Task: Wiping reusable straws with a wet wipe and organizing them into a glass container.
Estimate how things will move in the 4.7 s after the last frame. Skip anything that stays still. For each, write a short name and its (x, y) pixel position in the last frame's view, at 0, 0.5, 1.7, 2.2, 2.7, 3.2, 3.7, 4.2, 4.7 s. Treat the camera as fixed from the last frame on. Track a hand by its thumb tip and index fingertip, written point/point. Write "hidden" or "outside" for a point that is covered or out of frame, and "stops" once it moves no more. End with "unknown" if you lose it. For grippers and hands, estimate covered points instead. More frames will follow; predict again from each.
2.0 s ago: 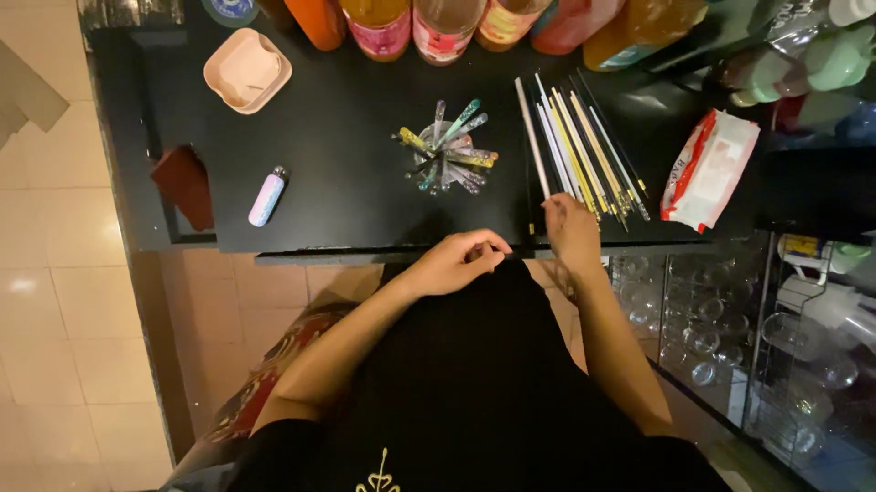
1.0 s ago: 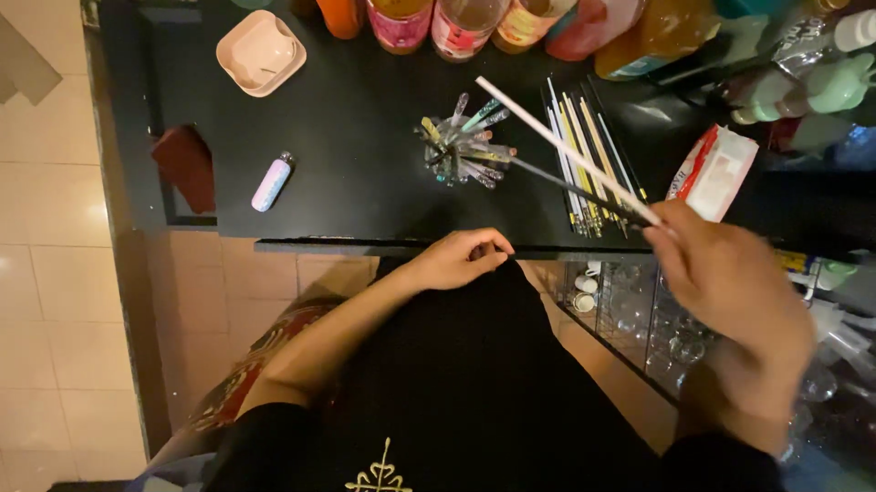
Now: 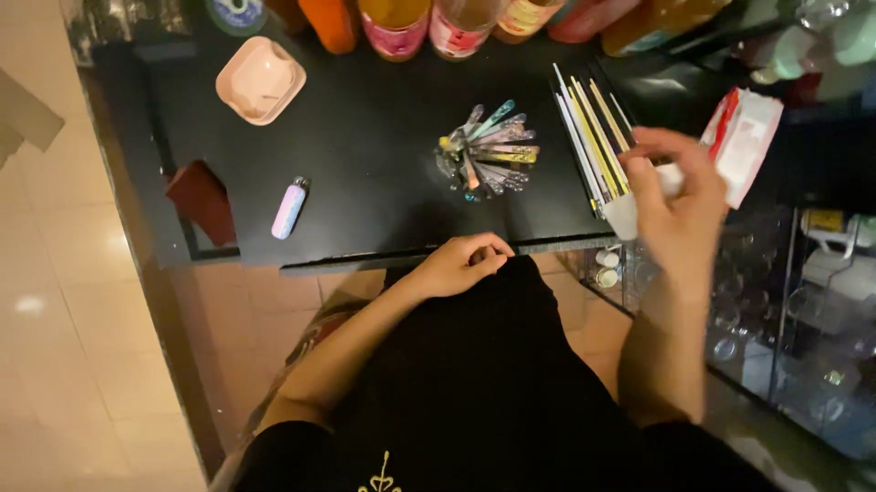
white wet wipe: (630, 212) (608, 209) (690, 209) (707, 199) (692, 215) (723, 283) (817, 287) (729, 219) (670, 173)
black straw with gold end: hidden hidden (652, 157) (562, 212) (619, 165) (618, 130) hidden hidden hidden
lavender and blue straw pair: (579, 150) (587, 144) (708, 84) (722, 64) (705, 86) (621, 186) (735, 233) (612, 161) hidden
left hand: (502, 262)/(509, 257) (538, 238)/(545, 235) (629, 193)/(616, 200) (534, 260)/(517, 245) (610, 173)/(599, 148) (705, 241)/(768, 202) (699, 226)/(744, 193) (541, 215)/(520, 172) (602, 271)/(615, 248)
right hand: (625, 166)/(633, 141) (597, 203)/(610, 188) (700, 167)/(682, 161) (727, 153)/(704, 149) (712, 166)/(690, 163) (713, 239)/(681, 228) (812, 332)/(854, 241) (664, 155)/(649, 146) (634, 156)/(639, 132)

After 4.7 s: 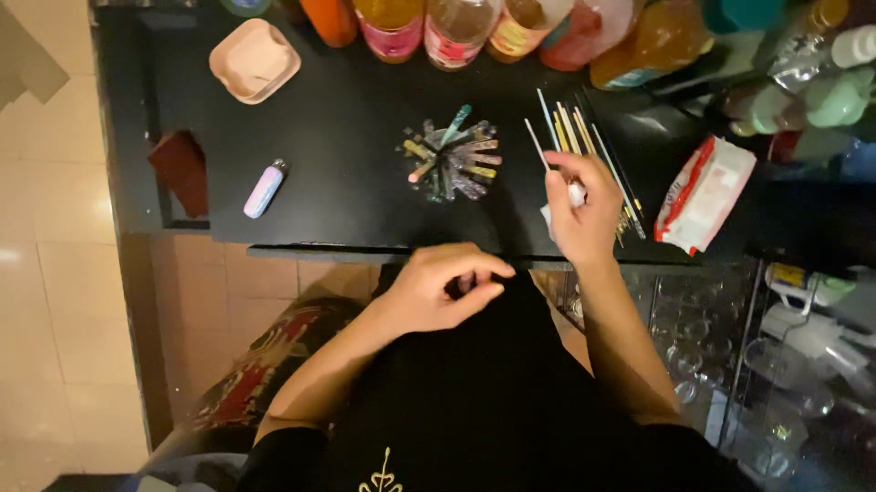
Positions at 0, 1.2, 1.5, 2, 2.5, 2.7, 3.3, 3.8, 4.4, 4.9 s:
white wet wipe: (569, 200) (562, 295) (561, 310) (627, 301) (525, 161) (561, 191) hidden hidden (553, 262) (555, 295)
lavender and black straw pair: (539, 148) (593, 201) (570, 201) (562, 203) (476, 155) hidden hidden hidden hidden hidden
blue and yellow straw pair: (553, 128) (553, 128) (553, 128) (553, 128) (560, 139) (562, 142) (566, 149) (554, 155) (573, 160) (564, 191)
left hand: (493, 279)/(501, 257) (551, 230)/(552, 186) (583, 215)/(582, 189) (541, 177)/(560, 195) (513, 237)/(523, 227) (507, 232)/(518, 224) (529, 233)/(536, 230) (526, 227)/(536, 227) (547, 191)/(553, 186) (589, 151)/(605, 171)
right hand: (541, 182)/(543, 160) (554, 256)/(546, 242) (550, 268)/(536, 268) (596, 301)/(610, 261) (504, 169)/(502, 131) (541, 143)/(534, 110) (570, 207)/(586, 194) (571, 205)/(587, 201) (549, 224)/(548, 218) (543, 249)/(535, 245)

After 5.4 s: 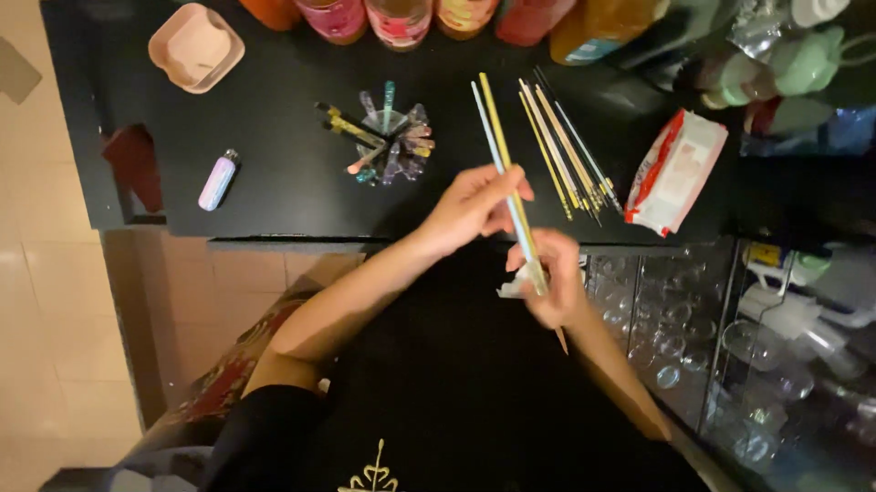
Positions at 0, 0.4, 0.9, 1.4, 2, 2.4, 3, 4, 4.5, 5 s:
white wet wipe: (517, 284) (564, 260) (484, 206) (495, 242) (504, 274) (509, 292) (516, 281) (544, 214) (546, 217) (526, 263)
blue and yellow straw pair: (511, 191) (531, 193) (347, 132) hidden hidden hidden hidden hidden hidden hidden
cream and black straw pair: (550, 148) (550, 148) (550, 148) (550, 148) (532, 153) (517, 193) (503, 209) (403, 128) stops
yellow and lavender straw pair: (550, 156) (550, 156) (550, 156) (550, 156) (550, 156) (550, 156) (550, 156) (550, 156) (537, 157) (526, 170)
left hand: (510, 173)/(521, 201) (481, 235)/(504, 234) (445, 252)/(455, 250) (478, 249)/(484, 254) (498, 241)/(504, 245) (512, 199)/(526, 198) (506, 203)/(525, 222) (475, 258)/(484, 251) (495, 264)/(505, 261) (498, 257)/(507, 252)
right hand: (522, 274)/(530, 238) (642, 239)/(592, 229) (478, 154)/(469, 131) (545, 208)/(561, 200) (539, 194)/(552, 195) (497, 245)/(489, 245) (526, 284)/(532, 265) (542, 159)/(546, 148) (528, 210)/(555, 190) (524, 215)/(535, 209)

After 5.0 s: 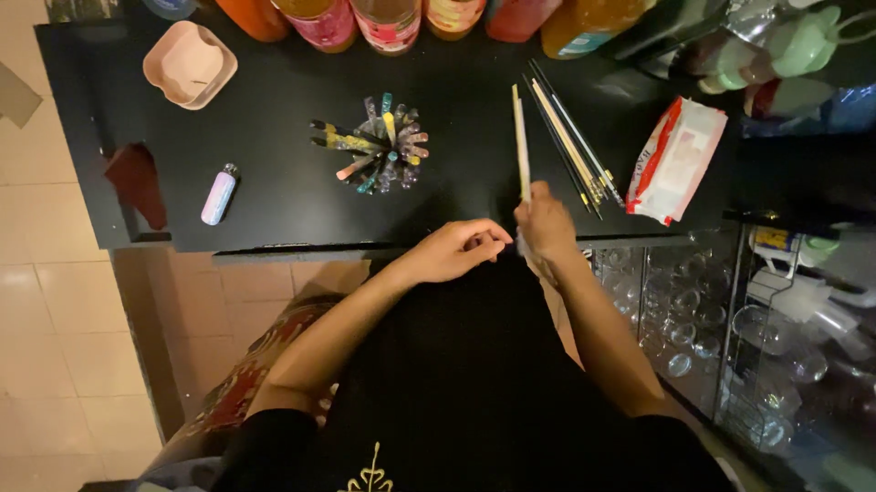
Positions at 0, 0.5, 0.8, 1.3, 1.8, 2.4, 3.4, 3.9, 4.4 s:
white wet wipe: (527, 251) (508, 301) (532, 302) (598, 252) (465, 173) hidden hidden hidden hidden
yellow and lavender straw pair: (523, 157) (508, 192) (495, 200) (571, 187) hidden hidden hidden hidden hidden
black straw pair with gold band: (558, 150) (558, 150) (558, 150) (558, 150) (558, 150) (558, 150) (568, 141) (575, 134) (558, 164)
left hand: (498, 250)/(507, 244) (511, 195)/(518, 221) (498, 186)/(508, 212) (474, 218)/(490, 233) (434, 215)/(450, 225) (455, 214)/(464, 225) (491, 213)/(498, 224) stops
right hand: (523, 204)/(534, 196) (491, 271)/(485, 260) (527, 263)/(521, 235) (648, 236)/(638, 228) (425, 177)/(420, 119) (565, 186)/(577, 169) (551, 185)/(554, 173) (563, 177)/(567, 167) (533, 186)/(540, 183)

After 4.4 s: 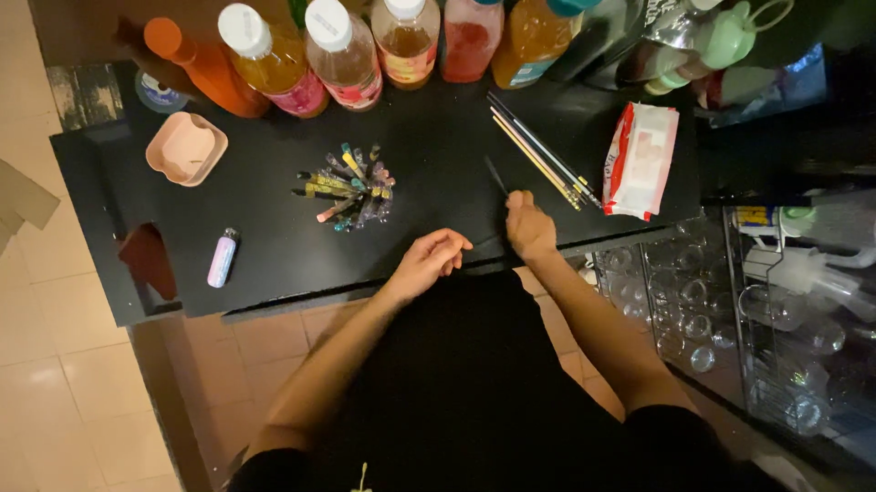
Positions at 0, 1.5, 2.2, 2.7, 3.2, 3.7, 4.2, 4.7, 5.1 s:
white wet wipe: hidden (476, 277) (493, 280) (431, 279) (448, 216) (543, 213) (516, 241) (488, 270) (465, 294)
black straw pair with gold band: (501, 186) (455, 219) (387, 293) (137, 407) hidden hidden hidden hidden hidden
yellow and pink straw pair: (535, 160) (535, 160) (535, 160) (535, 160) (535, 160) (535, 160) (503, 169) (501, 180) (462, 201)
left hand: (458, 241)/(469, 250) (500, 171)/(514, 171) (476, 188)/(491, 207) (435, 262)/(444, 264) (419, 261)/(427, 262) (443, 265)/(449, 268) (453, 264)/(456, 267) (454, 261)/(457, 263) (443, 217)/(456, 211)
right hand: (510, 205)/(517, 201) (481, 225)/(475, 211) (483, 278)/(501, 252) (426, 254)/(401, 244) (429, 225)/(407, 179) (531, 202)/(539, 187) (529, 201)/(533, 193) (516, 213)/(530, 206) (457, 260)/(458, 254)

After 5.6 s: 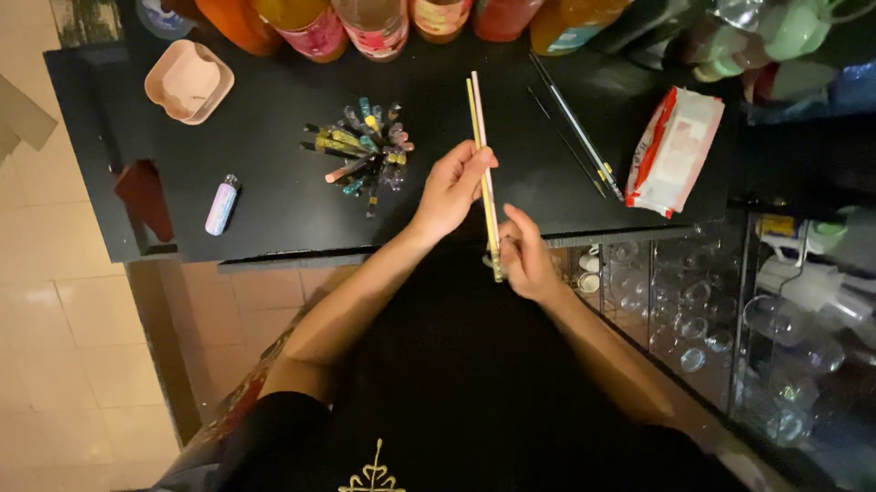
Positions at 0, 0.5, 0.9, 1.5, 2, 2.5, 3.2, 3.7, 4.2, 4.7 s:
white wet wipe: (493, 262) (603, 215) (453, 203) hidden hidden (527, 264) (516, 287) (532, 232) (541, 205) hidden
yellow and pink straw pair: (486, 178) (494, 168) (193, 185) hidden hidden hidden hidden hidden hidden hidden
black straw pair with gold band: (568, 144) (568, 144) (568, 144) (568, 144) (555, 131) (537, 171) (507, 184) (515, 227) hidden hidden
left hand: (490, 161)/(495, 173) (478, 202)/(504, 211) (464, 238)/(478, 240) (469, 227)/(480, 230) (493, 230)/(502, 234) (504, 182)/(514, 179) (501, 151)/(510, 182) (486, 238)/(498, 242) (450, 239)/(461, 242) (487, 241)/(494, 247)
right hand: (504, 242)/(504, 210) (543, 238)/(542, 227) (434, 181)/(420, 167) (580, 180)/(592, 162) (575, 182)/(588, 167) (519, 217)/(516, 206) (514, 278)/(534, 225) (566, 240)/(548, 224) (533, 161)/(530, 141) (580, 183)/(598, 174)

